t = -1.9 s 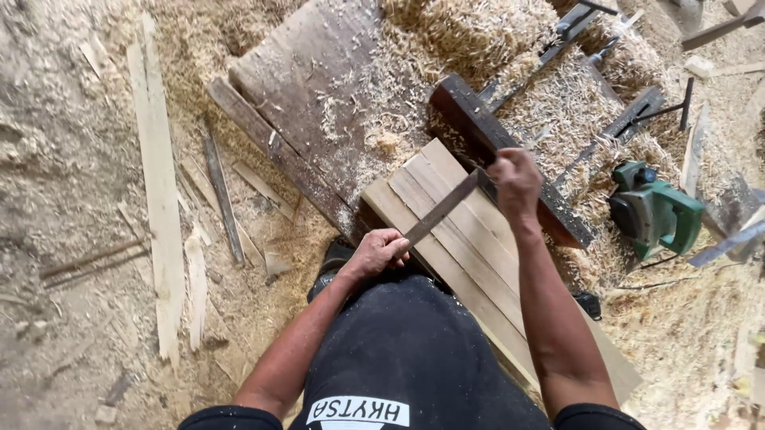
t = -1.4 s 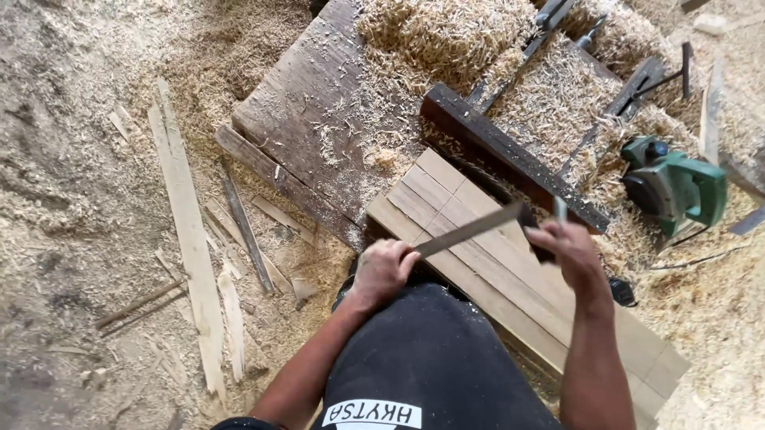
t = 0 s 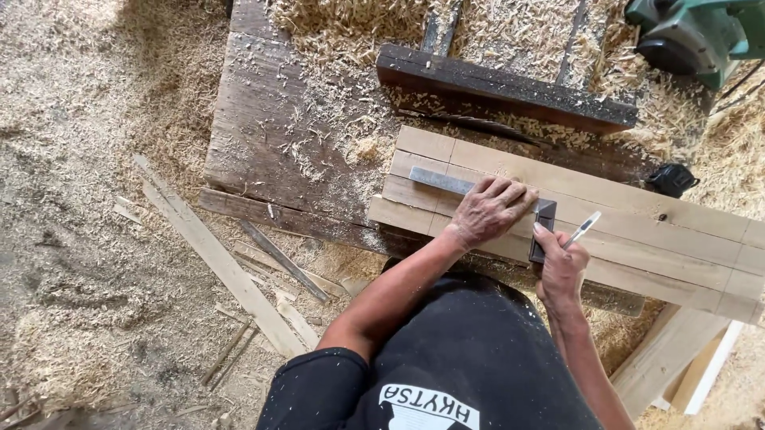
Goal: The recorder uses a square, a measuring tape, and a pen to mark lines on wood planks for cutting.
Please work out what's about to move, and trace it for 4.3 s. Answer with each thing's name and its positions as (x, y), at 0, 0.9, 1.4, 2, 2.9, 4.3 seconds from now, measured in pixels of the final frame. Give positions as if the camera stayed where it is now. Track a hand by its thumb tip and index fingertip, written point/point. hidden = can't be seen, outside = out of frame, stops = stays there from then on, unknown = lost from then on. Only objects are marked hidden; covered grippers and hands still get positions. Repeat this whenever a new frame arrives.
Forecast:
metal try square with dark handle: (469, 188) (468, 188) (466, 186) (476, 186) (536, 197) (432, 154)
ballpoint pen: (581, 231) (588, 226) (587, 221) (631, 197) (433, 129) (475, 91)
left hand: (527, 209)/(533, 193) (519, 208)/(532, 188) (520, 207)/(532, 185) (520, 206)/(536, 186) (500, 184)/(505, 167) (427, 221)/(421, 211)
right hand: (539, 232)/(540, 242) (544, 228)/(545, 237) (543, 223)/(544, 233) (590, 197)/(593, 210) (414, 150)/(418, 146) (482, 129)/(480, 131)

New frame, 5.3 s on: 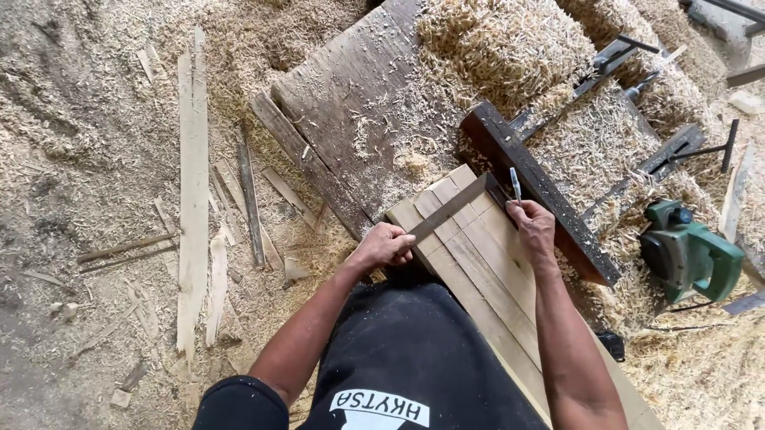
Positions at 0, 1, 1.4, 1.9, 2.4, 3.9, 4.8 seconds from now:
metal try square with dark handle: (458, 202) (477, 189) (469, 194) (438, 218) (454, 201) (482, 196) outside
ballpoint pen: (516, 188) (446, 201) (445, 199) (468, 181) (507, 154) (498, 200) outside
left hand: (413, 237)/(410, 249) (417, 240)/(413, 250) (414, 240)/(412, 250) (413, 239)/(410, 249) (410, 240)/(407, 249) (427, 228)/(429, 237) (483, 261)/(487, 260)
right hand: (510, 203)/(509, 203) (424, 216)/(425, 218) (424, 217)/(424, 217) (444, 198)/(443, 200) (482, 165)/(479, 165) (467, 221)/(464, 211) outside

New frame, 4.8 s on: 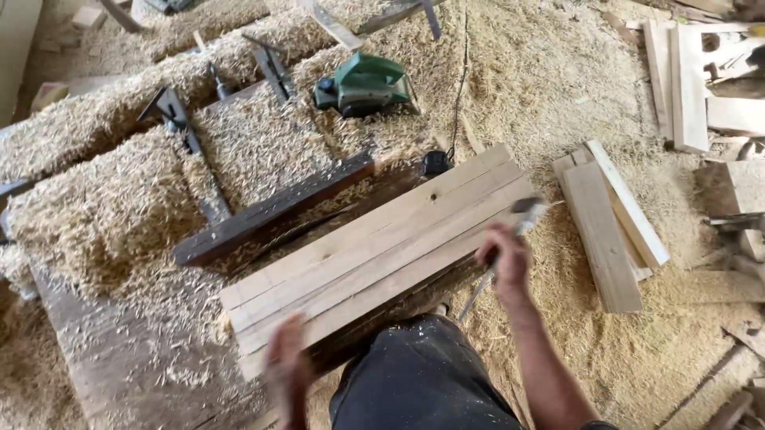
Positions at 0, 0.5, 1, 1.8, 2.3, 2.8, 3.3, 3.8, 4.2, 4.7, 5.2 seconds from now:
metal try square with dark handle: (491, 270) (510, 229) (489, 233) (440, 242) (425, 232) (455, 216) (457, 179) (444, 175) (445, 170) stops
ballpoint pen: (530, 219) (539, 192) (548, 138) (458, 247) (461, 253) (536, 210) (518, 204) (494, 187) (484, 188) (481, 183) (482, 182)
pale wooden plank: (388, 287) (371, 292) (374, 276) (374, 252) (374, 270) stops
right hand: (492, 233)/(486, 226) (527, 191)/(521, 195) (538, 156)/(541, 175) (454, 259)/(447, 258) (469, 264)/(468, 274) (522, 199)/(502, 206) (501, 204)/(497, 194) (484, 191)/(483, 182) (471, 190)/(473, 184) (464, 184)/(467, 179) (464, 184)/(466, 178)

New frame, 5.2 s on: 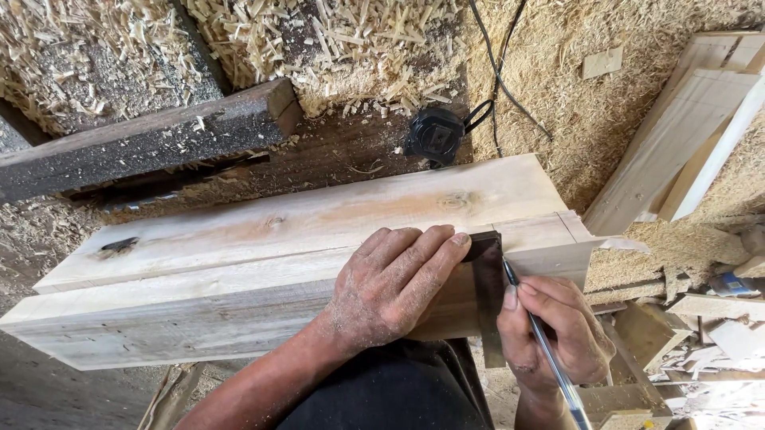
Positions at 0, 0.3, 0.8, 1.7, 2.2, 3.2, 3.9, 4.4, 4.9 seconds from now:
metal try square with dark handle: (488, 284) (489, 290) (497, 294) (524, 293) (529, 293) (513, 322) outside (19, 403) (150, 326)
ballpoint pen: (545, 346) (544, 369) (553, 415) (577, 357) (581, 351) outside outside outside (149, 264)
left hand: (447, 274)/(458, 236) (451, 267)/(460, 238) (459, 268)/(465, 239) (475, 281)/(491, 241) (475, 284)/(499, 241) (475, 277)/(478, 251) outside outside (165, 402)/(169, 382)
right hand: (512, 290)/(526, 288) (516, 316)/(525, 316) (523, 361)/(523, 361) (548, 309)/(565, 306) (547, 303)/(563, 299) (560, 404)/(552, 402) outside outside/(71, 411) (148, 279)/(154, 262)

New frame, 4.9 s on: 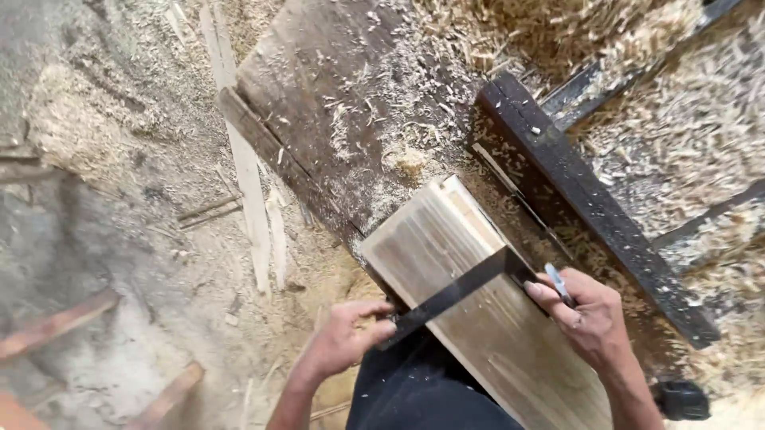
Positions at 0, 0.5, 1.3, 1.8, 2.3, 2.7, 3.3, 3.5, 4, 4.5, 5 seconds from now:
metal try square with dark handle: (466, 284) (476, 273) (495, 289) (497, 289) (492, 295) (538, 264) (538, 264) (491, 292) (515, 286) (501, 263) (498, 260)
ballpoint pen: (559, 285) (563, 274) (581, 291) (588, 299) (600, 279) (496, 283) (479, 292) (529, 256) (603, 287) (580, 257) (575, 260)
left hand: (388, 327)/(385, 306) (419, 324)/(420, 320) (439, 336)/(442, 332) (436, 327)/(442, 333) (433, 330)/(439, 337) (442, 319)/(446, 330) (440, 322)/(444, 333) (441, 323)/(445, 331) (458, 323)/(460, 330) (449, 304)/(451, 307) (442, 299)/(447, 303)
right hand: (540, 286)/(542, 275) (543, 283)/(536, 253) (566, 293)/(562, 270) (566, 296)/(563, 276) (575, 297)/(579, 289) (469, 302)/(464, 292) (467, 301)/(468, 297) (517, 260)/(516, 265) (583, 293)/(571, 291) (574, 271)/(561, 248) (572, 275)/(564, 257)

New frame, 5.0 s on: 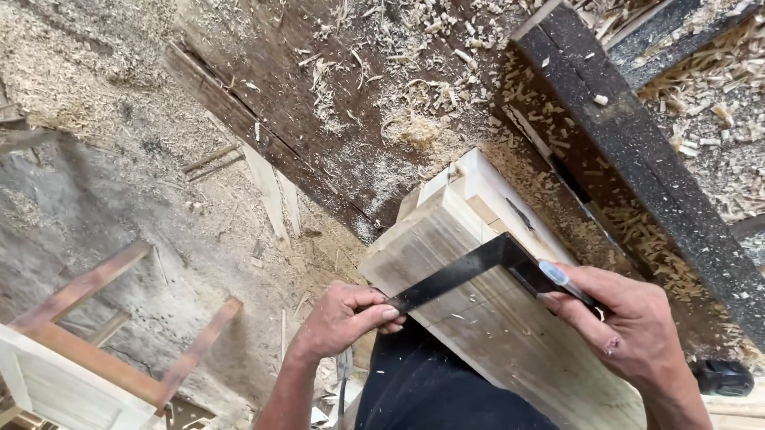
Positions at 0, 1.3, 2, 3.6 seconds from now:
metal try square with dark handle: (464, 269) (451, 260) (464, 252) (459, 71)
ballpoint pen: (562, 279) (386, 300) (402, 290) hidden
pale wooden plank: (544, 358) (544, 358) (544, 358) (562, 392)
left hand: (392, 311)/(399, 314) (363, 313)/(371, 322) (360, 312)/(364, 325) (412, 159)/(438, 149)
right hand: (556, 299)/(548, 274) (355, 321)/(359, 306) (367, 314)/(371, 300) unknown

